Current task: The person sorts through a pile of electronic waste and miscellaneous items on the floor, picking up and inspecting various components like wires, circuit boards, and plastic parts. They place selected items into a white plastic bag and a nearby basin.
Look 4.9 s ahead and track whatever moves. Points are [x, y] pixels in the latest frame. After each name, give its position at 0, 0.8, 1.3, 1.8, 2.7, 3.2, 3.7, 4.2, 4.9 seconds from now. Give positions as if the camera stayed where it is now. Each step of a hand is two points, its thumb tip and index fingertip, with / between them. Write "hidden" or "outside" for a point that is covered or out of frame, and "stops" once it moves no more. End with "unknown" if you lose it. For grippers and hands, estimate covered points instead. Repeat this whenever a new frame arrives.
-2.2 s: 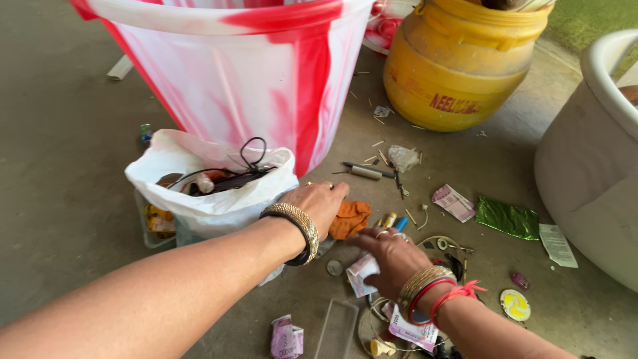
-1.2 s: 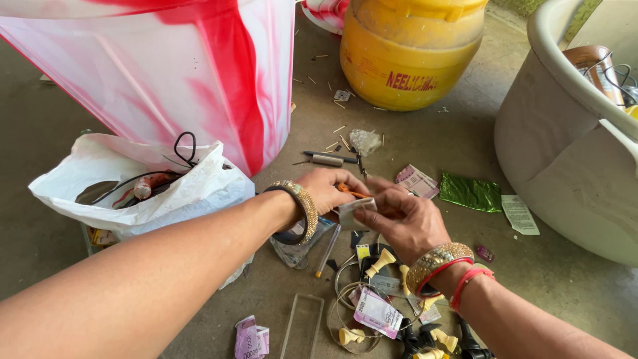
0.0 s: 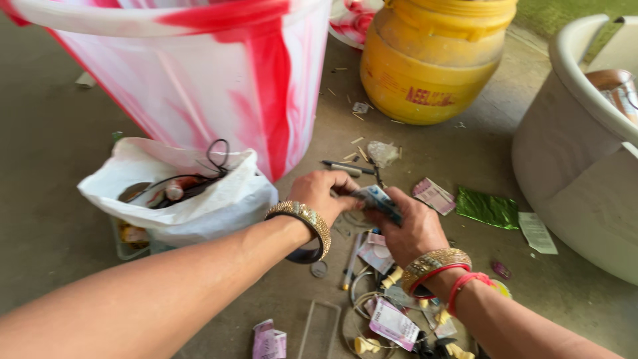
clear pouch with blue strip: [367, 202] [160, 124] [184, 184] [179, 183] [172, 182] stops
white plastic bag: [177, 199] [237, 217] [242, 228] [226, 237] [193, 202] stops
clear plastic tray: [319, 330] [319, 330] [319, 330] [319, 330] [310, 349] [377, 288] outside hidden hidden
crumpled purple banknote: [268, 341] [268, 341] [268, 341] [268, 341] [280, 350] [400, 259] [567, 131] [609, 149] outside
thin gold hoops: hidden hidden hidden hidden [369, 339] [425, 305] [428, 277] stops
left hand: [360, 203]/[355, 193] [196, 177]/[184, 159] [186, 159]/[186, 152] [205, 153]/[205, 124] [305, 314]/[306, 304] [339, 256]/[353, 246] [589, 128]/[576, 104] outside [385, 193]/[389, 189]
right hand: [371, 213]/[377, 198] [205, 112]/[206, 92] [197, 181]/[190, 174] [239, 165]/[224, 142] [339, 305]/[328, 296] [424, 260]/[394, 246] outside outside [458, 221]/[450, 202]

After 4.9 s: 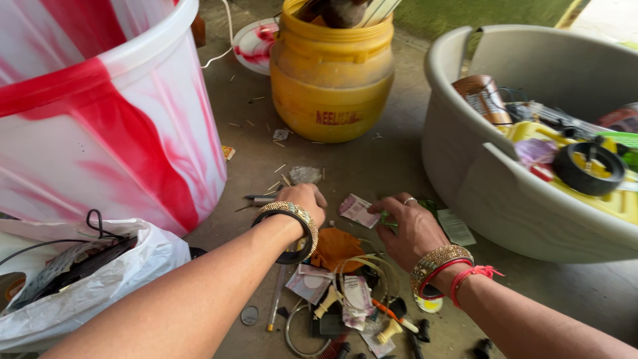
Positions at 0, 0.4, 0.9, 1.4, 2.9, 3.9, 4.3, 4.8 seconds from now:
green foil wrapper: [424, 206] [424, 206] [420, 213] [364, 234] [391, 220] [392, 206] [400, 196] [457, 220]
white printed paper slip: [456, 227] [456, 227] [456, 227] [456, 227] [456, 227] [426, 208] [415, 230] [461, 251]
folded pink banknote: [359, 210] [357, 209] [358, 211] [335, 228] [335, 228] hidden hidden hidden
crumpled clear plastic scrap: [304, 176] [304, 176] [309, 176] [417, 224] stops
left hand: [318, 212]/[322, 206] [276, 190]/[273, 175] [311, 188]/[296, 166] [274, 186]/[254, 176] [375, 243]/[363, 228] [385, 222]/[372, 211] [385, 222]/[380, 209] [427, 239]/[415, 219]
right hand: [382, 228]/[373, 210] [368, 227]/[363, 205] [358, 231]/[370, 197] [356, 210]/[356, 200] [396, 247]/[395, 228] [438, 233]/[431, 209] [435, 227]/[432, 226] [467, 249]/[475, 234]

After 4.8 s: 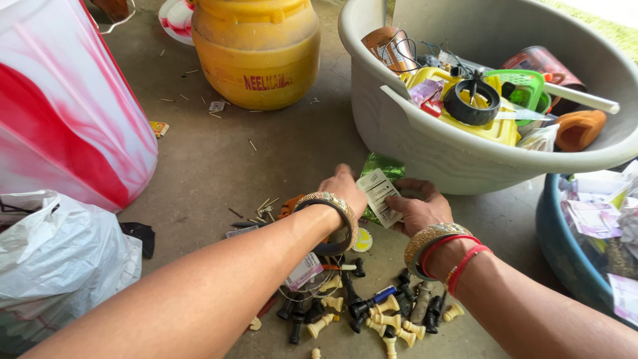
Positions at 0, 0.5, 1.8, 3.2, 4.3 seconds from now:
orange cloth scrap: [291, 205] [291, 205] [291, 205] [259, 213] [253, 253]
pale pink banknote: [240, 232] [240, 232] [238, 181] hidden hidden
green foil wrapper: [383, 172] [332, 192] [320, 199] [304, 160] [290, 218]
white printed paper slip: [381, 196] [331, 210] [323, 209] [298, 179] [285, 231]
left hand: [356, 193]/[347, 176] [296, 246]/[298, 232] [232, 189]/[237, 189] [272, 142]/[279, 171] [277, 219]/[268, 199]
right hand: [389, 196]/[399, 183] [341, 210]/[349, 203] [327, 200]/[339, 202] [305, 167]/[313, 163] [325, 272]/[316, 240]

